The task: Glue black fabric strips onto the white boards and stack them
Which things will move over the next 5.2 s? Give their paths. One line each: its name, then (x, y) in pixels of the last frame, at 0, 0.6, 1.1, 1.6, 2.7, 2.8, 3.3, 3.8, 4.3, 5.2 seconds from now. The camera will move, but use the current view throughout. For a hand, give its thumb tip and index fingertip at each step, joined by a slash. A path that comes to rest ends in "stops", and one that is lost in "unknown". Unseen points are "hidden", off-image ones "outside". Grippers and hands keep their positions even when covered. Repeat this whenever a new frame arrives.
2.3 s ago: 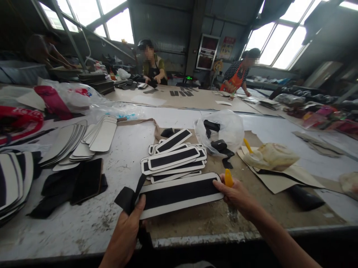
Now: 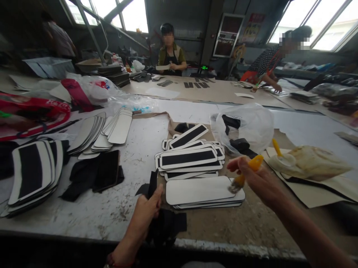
yellow-handled glue brush: (246, 173) (222, 188) (308, 153) hidden (228, 196) (240, 195) (247, 194) (221, 204) (224, 199) (215, 204)
bunch of black fabric strips: (151, 192) (158, 200) (160, 197) (162, 194) (161, 202) (161, 200) (164, 200) (162, 199) (161, 197) (152, 204)
left hand: (165, 184)/(162, 200) (174, 203)/(166, 217) unknown
right hand: (238, 157)/(228, 168) (224, 181)/(223, 182) (301, 149)/(306, 154) unknown

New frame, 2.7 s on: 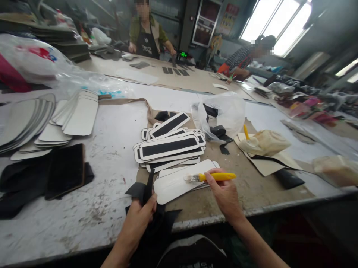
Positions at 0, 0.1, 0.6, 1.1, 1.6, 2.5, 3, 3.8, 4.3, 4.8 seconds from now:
yellow-handled glue brush: (211, 177) (221, 175) (226, 174) (205, 186) (208, 181) (202, 186) (194, 199) (193, 172) (171, 173) (167, 174)
bunch of black fabric strips: (144, 195) (144, 192) (147, 192) (146, 191) (144, 190) (134, 199) (158, 217) (137, 197) (143, 187) (144, 185)
black fabric strip: hidden hidden hidden hidden hidden (139, 185) (171, 193) (198, 193) (185, 185) (185, 185)
left hand: (160, 191)/(154, 206) (161, 191)/(154, 207) (163, 191)/(153, 208) (159, 191)/(152, 209) (159, 190)/(151, 210) (151, 197)/(153, 207) (172, 216)/(176, 221) (158, 190)/(153, 195) (158, 186)/(154, 194) (160, 183)/(153, 193)
right hand: (207, 174)/(207, 175) (217, 172)/(217, 173) (221, 173)/(218, 171) (204, 184)/(197, 182) (203, 178)/(202, 178) (193, 178)/(186, 181) (178, 190)/(184, 198) (183, 186)/(192, 188) (167, 178)/(172, 180) (164, 179)/(169, 178)

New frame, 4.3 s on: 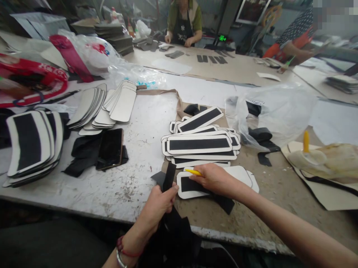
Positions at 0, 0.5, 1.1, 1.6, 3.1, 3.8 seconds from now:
yellow-handled glue brush: (196, 173) (191, 173) (244, 171) (237, 168) (256, 165) (291, 197)
bunch of black fabric strips: (167, 181) (168, 179) (169, 178) (172, 177) (172, 178) (154, 185)
white rounded board: (213, 182) (213, 182) (213, 182) (213, 182) (217, 182) (222, 195)
black fabric strip: (210, 191) (210, 190) (212, 183) (210, 181) (216, 182) (221, 194)
left hand: (182, 185)/(176, 190) (184, 181)/(176, 189) (186, 181)/(173, 194) (189, 182)/(175, 193) (187, 183)/(174, 198) (174, 191)/(163, 199)
right hand: (191, 177)/(196, 181) (187, 177)/(192, 177) (240, 176)/(242, 179) (236, 175)/(237, 175) (244, 169)/(248, 172) (277, 180)/(270, 183)

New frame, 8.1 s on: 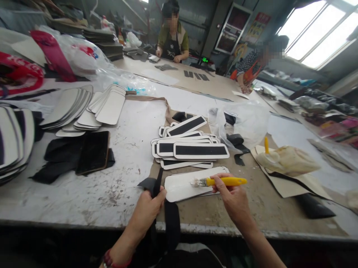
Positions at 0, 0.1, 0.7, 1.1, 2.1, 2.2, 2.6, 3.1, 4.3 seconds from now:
yellow-handled glue brush: (219, 182) (228, 180) (249, 178) (240, 182) (217, 216) (209, 218) (223, 221) (248, 197) (179, 174)
bunch of black fabric strips: (153, 185) (153, 185) (154, 186) (155, 186) (169, 209) (177, 215) (177, 226) (172, 232) (152, 181)
black fabric strip: hidden hidden hidden hidden (172, 200) (181, 206) (193, 204) (217, 211) (195, 187)
left hand: (169, 188)/(165, 193) (170, 188)/(164, 194) (170, 188)/(163, 194) (171, 188)/(164, 198) (181, 212)/(183, 225) (190, 220)/(191, 237) (194, 224)/(195, 231) (181, 231)/(182, 241) (170, 182)/(164, 187)
right hand: (214, 176)/(213, 178) (223, 175)/(222, 177) (243, 175)/(240, 175) (232, 180)/(228, 178) (212, 196)/(205, 206) (194, 208)/(195, 216) (201, 203)/(208, 214) (234, 175)/(227, 178) (183, 185)/(184, 180)

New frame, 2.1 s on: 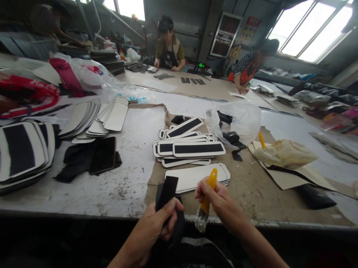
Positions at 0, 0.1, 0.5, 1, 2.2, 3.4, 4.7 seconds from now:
yellow-handled glue brush: (207, 198) (201, 200) (213, 202) (232, 180) (178, 170) (179, 170) (219, 162)
bunch of black fabric strips: (167, 195) (174, 199) (175, 209) (171, 217) (154, 177) (154, 176) (157, 177)
black fabric strip: (170, 188) (177, 192) (188, 191) (208, 195) (193, 181) (190, 179) (193, 177)
left hand: (177, 196)/(180, 209) (184, 201)/(187, 218) (189, 205)/(192, 215) (179, 214)/(182, 225) (169, 176)/(165, 181) (170, 175)/(164, 186) (174, 179)/(165, 184)
right hand: (202, 181)/(199, 192) (187, 191)/(189, 200) (193, 187)/(201, 199) (218, 162)/(216, 167) (182, 179)/(183, 175) (182, 179)/(182, 177) (216, 167)/(219, 167)

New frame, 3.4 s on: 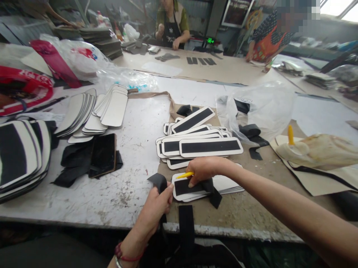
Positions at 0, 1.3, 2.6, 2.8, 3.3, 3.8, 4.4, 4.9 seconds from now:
yellow-handled glue brush: (187, 175) (236, 164) (242, 162) (250, 163) (266, 178) (273, 187) (274, 186) (254, 147)
bunch of black fabric strips: (159, 184) (163, 183) (165, 185) (161, 188) (152, 194) (155, 198) (155, 193) (155, 162)
white rounded board: (206, 184) (206, 184) (209, 180) (207, 181) (206, 189) (210, 195) (213, 190) (205, 156)
black fabric strip: (201, 186) (202, 182) (206, 180) (205, 180) (204, 187) (208, 193) (212, 189) (204, 156)
left hand: (177, 183)/(171, 195) (182, 185)/(172, 190) (186, 185)/(174, 191) (181, 187)/(170, 189) (174, 191)/(162, 191) (173, 196)/(161, 208) (172, 191)/(163, 201) (174, 155)/(165, 167)
right hand: (192, 187)/(192, 182) (232, 170)/(235, 168) (238, 165)/(240, 168) (239, 164)/(243, 170) (245, 175)/(253, 180) (251, 189)/(254, 191) (255, 183)/(252, 185) (237, 144)/(244, 152)

